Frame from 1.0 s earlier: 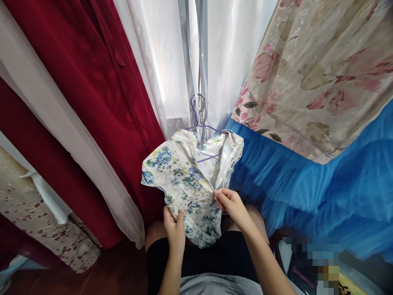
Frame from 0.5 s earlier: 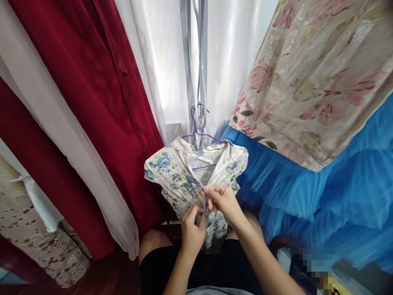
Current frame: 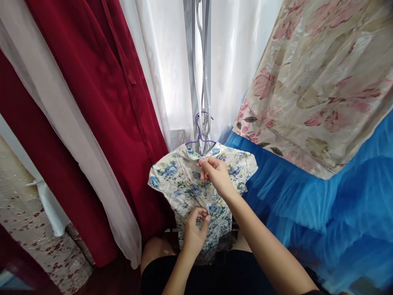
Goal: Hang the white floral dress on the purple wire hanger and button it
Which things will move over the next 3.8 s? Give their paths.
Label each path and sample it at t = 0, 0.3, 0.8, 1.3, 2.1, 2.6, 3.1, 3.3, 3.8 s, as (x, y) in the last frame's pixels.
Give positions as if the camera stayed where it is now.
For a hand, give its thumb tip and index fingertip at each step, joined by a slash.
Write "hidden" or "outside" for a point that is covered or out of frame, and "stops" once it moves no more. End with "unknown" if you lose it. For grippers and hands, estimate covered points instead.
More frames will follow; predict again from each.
white floral dress: (200, 197) (203, 202) (195, 193) (213, 211) (247, 238) (217, 198) (205, 194) (206, 192) (208, 201)
left hand: (208, 214)/(207, 214) (198, 168)/(199, 160) (143, 150)/(145, 152) (182, 193)/(184, 195) (219, 242)/(218, 230) (193, 196)/(189, 201) (158, 169)/(161, 165) (163, 153)/(167, 153) (172, 150)/(171, 154)
right hand: (200, 159)/(198, 167) (204, 164)/(204, 174) (198, 184)/(202, 192) (229, 206)/(229, 214) (250, 195)/(264, 208) (221, 142)/(223, 148) (224, 137)/(223, 143) (222, 149)/(220, 152) (256, 156)/(253, 164)

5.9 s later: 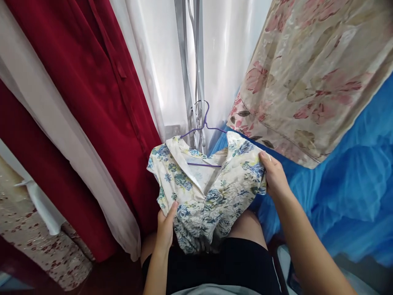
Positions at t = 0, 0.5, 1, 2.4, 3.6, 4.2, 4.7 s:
white floral dress: (206, 195) (212, 198) (201, 197) (209, 182) (221, 191) (225, 220) (244, 241)
left hand: (177, 202)/(174, 195) (193, 215)/(188, 205) (190, 219)/(184, 206) (216, 207)/(219, 207) (183, 184)/(182, 187) (225, 196)/(229, 195) (199, 246)/(197, 256)
right hand: (259, 152)/(252, 154) (274, 138)/(264, 146) (216, 206)/(217, 219) (210, 145)/(208, 155) (242, 189)/(239, 194) (225, 208)/(216, 216) unknown

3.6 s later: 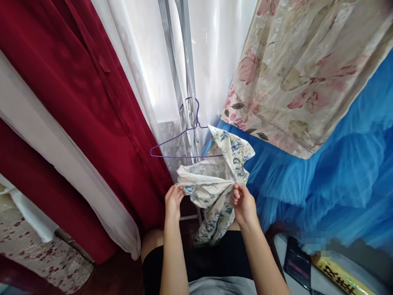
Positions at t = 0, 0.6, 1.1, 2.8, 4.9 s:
white floral dress: (216, 187) (219, 217) (239, 236) (210, 192) hidden
left hand: (178, 182)/(178, 185) (219, 192)/(223, 191) (196, 244)/(194, 254) (159, 142)/(160, 152) unknown
right hand: (237, 184)/(234, 188) (220, 205)/(211, 213) unknown

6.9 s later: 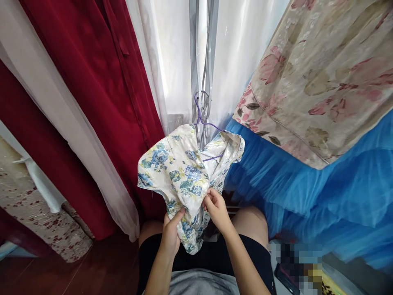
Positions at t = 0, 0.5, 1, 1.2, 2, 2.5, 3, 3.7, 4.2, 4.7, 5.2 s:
white floral dress: (187, 182) (188, 183) (195, 182) (195, 178) (193, 181) (188, 176) (205, 198) (223, 216) (234, 208) (214, 188) (203, 185)
left hand: (184, 207)/(179, 198) (174, 203)/(170, 198) (203, 204)/(203, 205) (202, 208)/(202, 211) (193, 146)/(197, 140) (145, 125)/(147, 130) (175, 178)/(176, 181) (226, 206)/(225, 187) (187, 212)/(177, 216) (200, 198)/(204, 197) (155, 175)/(157, 177)
right hand: (203, 193)/(205, 199) (205, 196)/(209, 206) (201, 201)/(205, 212) (200, 185)/(205, 197) (202, 145)/(205, 151) (196, 164)/(203, 169) (227, 186)/(229, 194) (233, 202)/(229, 207) (260, 180)/(260, 166) (218, 135)/(220, 133) (213, 138)/(217, 142)

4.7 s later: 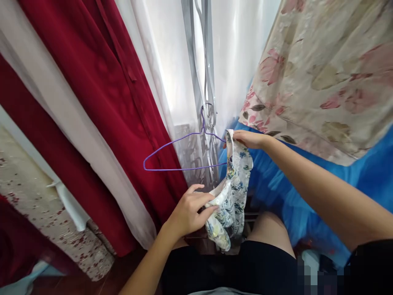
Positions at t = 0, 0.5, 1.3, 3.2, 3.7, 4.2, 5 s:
white floral dress: (230, 197) (219, 194) (215, 189) hidden (196, 200) (212, 188) (214, 193)
purple wire hanger: (198, 146) (198, 146) (198, 146) hidden (218, 138) (217, 120) (222, 132)
left hand: (217, 209)/(222, 207) (170, 188)/(172, 189) (180, 140)/(175, 138) unknown
right hand: (228, 141)/(229, 139) (223, 145)/(227, 149) (236, 145)/(234, 150) (235, 194)/(224, 155) (251, 180)/(248, 160) (262, 154)/(260, 141) (235, 208)/(240, 222)

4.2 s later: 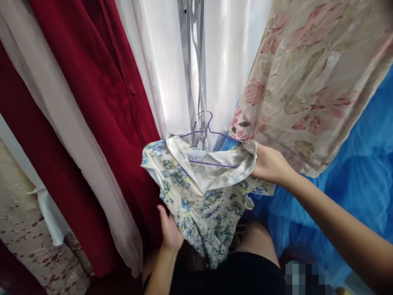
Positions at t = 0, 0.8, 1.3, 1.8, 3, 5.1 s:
white floral dress: (203, 197) (205, 203) (210, 206) (212, 195) (220, 191) (223, 241)
purple wire hanger: (208, 135) (213, 148) stops
left hand: (172, 202)/(183, 195) (204, 238)/(200, 229) (191, 235)/(175, 227) (223, 226)/(227, 230) (190, 142)/(191, 146) (193, 256)/(194, 253)
right hand: (247, 166)/(245, 154) (223, 217)/(228, 231) (227, 219)/(228, 238) (227, 200)/(224, 212) (219, 174)/(222, 185) (241, 223)/(250, 220)

